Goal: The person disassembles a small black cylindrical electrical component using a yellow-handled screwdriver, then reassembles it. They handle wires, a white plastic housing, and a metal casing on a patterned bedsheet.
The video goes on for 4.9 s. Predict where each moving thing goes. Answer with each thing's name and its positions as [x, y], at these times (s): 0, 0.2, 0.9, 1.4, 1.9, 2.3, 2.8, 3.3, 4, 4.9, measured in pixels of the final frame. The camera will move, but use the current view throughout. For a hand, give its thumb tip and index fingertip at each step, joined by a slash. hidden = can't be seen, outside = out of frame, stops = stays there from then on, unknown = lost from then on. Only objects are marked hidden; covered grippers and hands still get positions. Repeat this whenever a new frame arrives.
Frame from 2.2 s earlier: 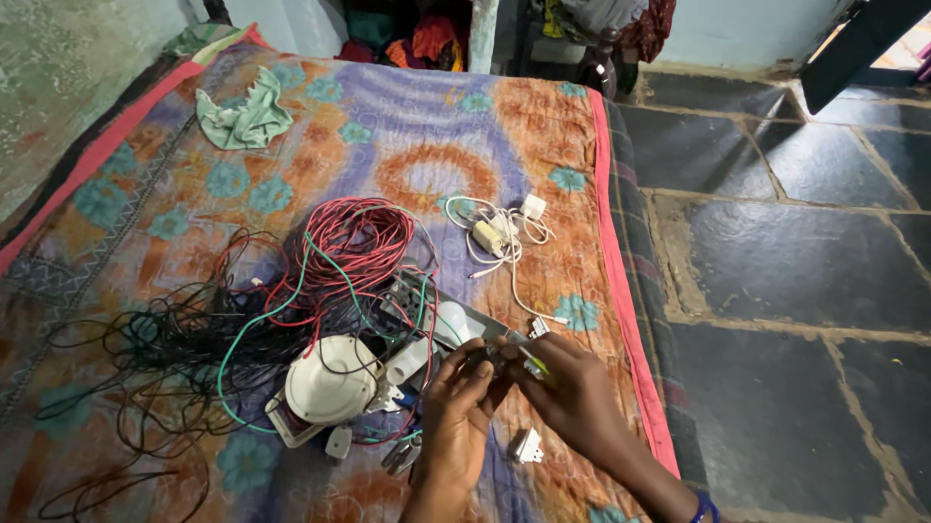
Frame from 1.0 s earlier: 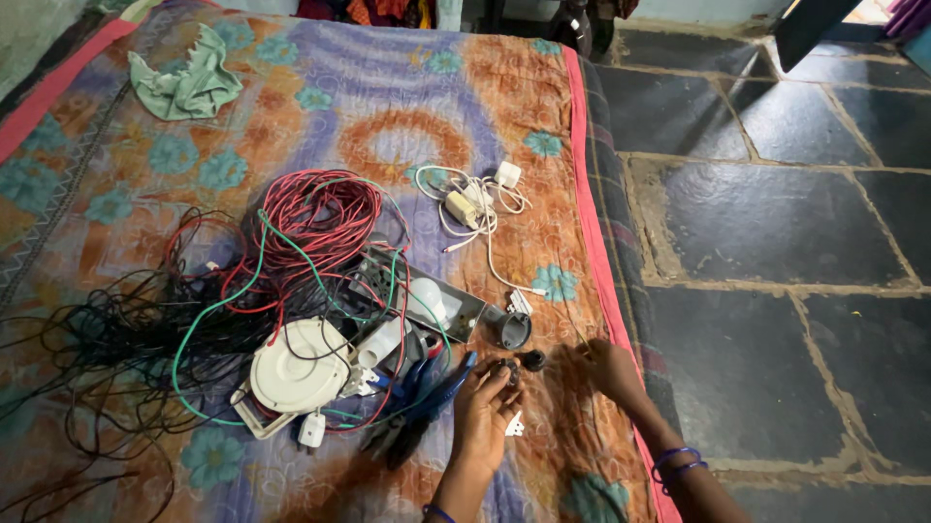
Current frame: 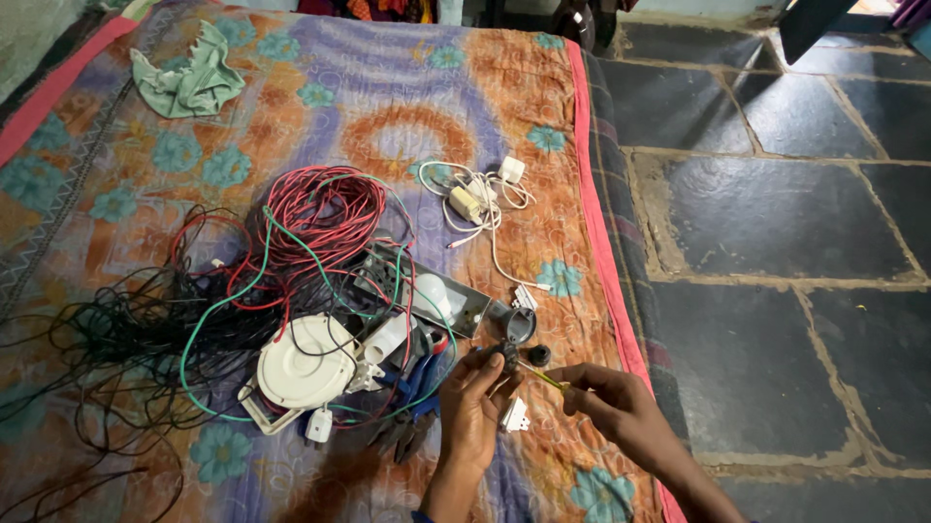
yellow-handled screwdriver: [557, 385] [558, 387] [561, 384] [572, 390] [567, 387] [565, 386] [565, 385] [561, 380] [553, 363] [548, 309]
small black cylindrical electrical component: [508, 356] [507, 355] [507, 350] [504, 348] [505, 348] [506, 346] [504, 344] [505, 341] [505, 327] [482, 294]
left hand: [496, 359]/[494, 352] [495, 358]/[493, 352] [499, 356]/[494, 350] [498, 356]/[488, 344] [502, 358]/[493, 347] [504, 357]/[497, 344] [502, 357]/[491, 345] [505, 353]/[495, 341] [505, 339]/[497, 328] [473, 295]/[466, 290]
right hand: [573, 392]/[551, 376] [574, 395]/[554, 387] [575, 391]/[562, 389] [565, 401]/[558, 376] [565, 400]/[564, 388] [569, 400]/[564, 393] [563, 398]/[563, 382] [569, 391]/[559, 388] [562, 389]/[561, 363] [556, 313]/[559, 311]

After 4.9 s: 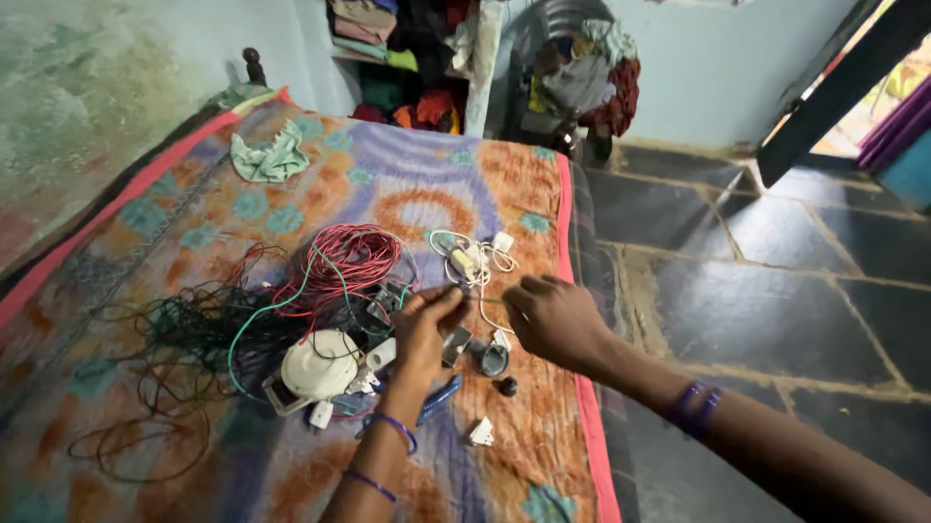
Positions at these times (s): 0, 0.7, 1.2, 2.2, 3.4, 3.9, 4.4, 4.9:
yellow-handled screwdriver: [506, 302] [495, 309] [496, 308] [528, 303] [540, 303] [539, 305] [555, 298] [570, 335]
small black cylindrical electrical component: [463, 295] [443, 293] [442, 288] [493, 293] [499, 299] [502, 299] [501, 304] [495, 309]
left hand: [455, 294]/[450, 291] [438, 291]/[431, 289] [436, 291]/[433, 288] [486, 298]/[482, 293] [494, 305]/[489, 300] [498, 306]/[492, 302] [493, 307]/[489, 304] [488, 310]/[487, 308]
right hand: [512, 305]/[516, 305] [494, 318]/[492, 309] [492, 310]/[485, 299] [510, 307]/[510, 310] [516, 302]/[520, 299] [515, 305]/[520, 301] [541, 301]/[542, 291] [558, 344]/[557, 339]

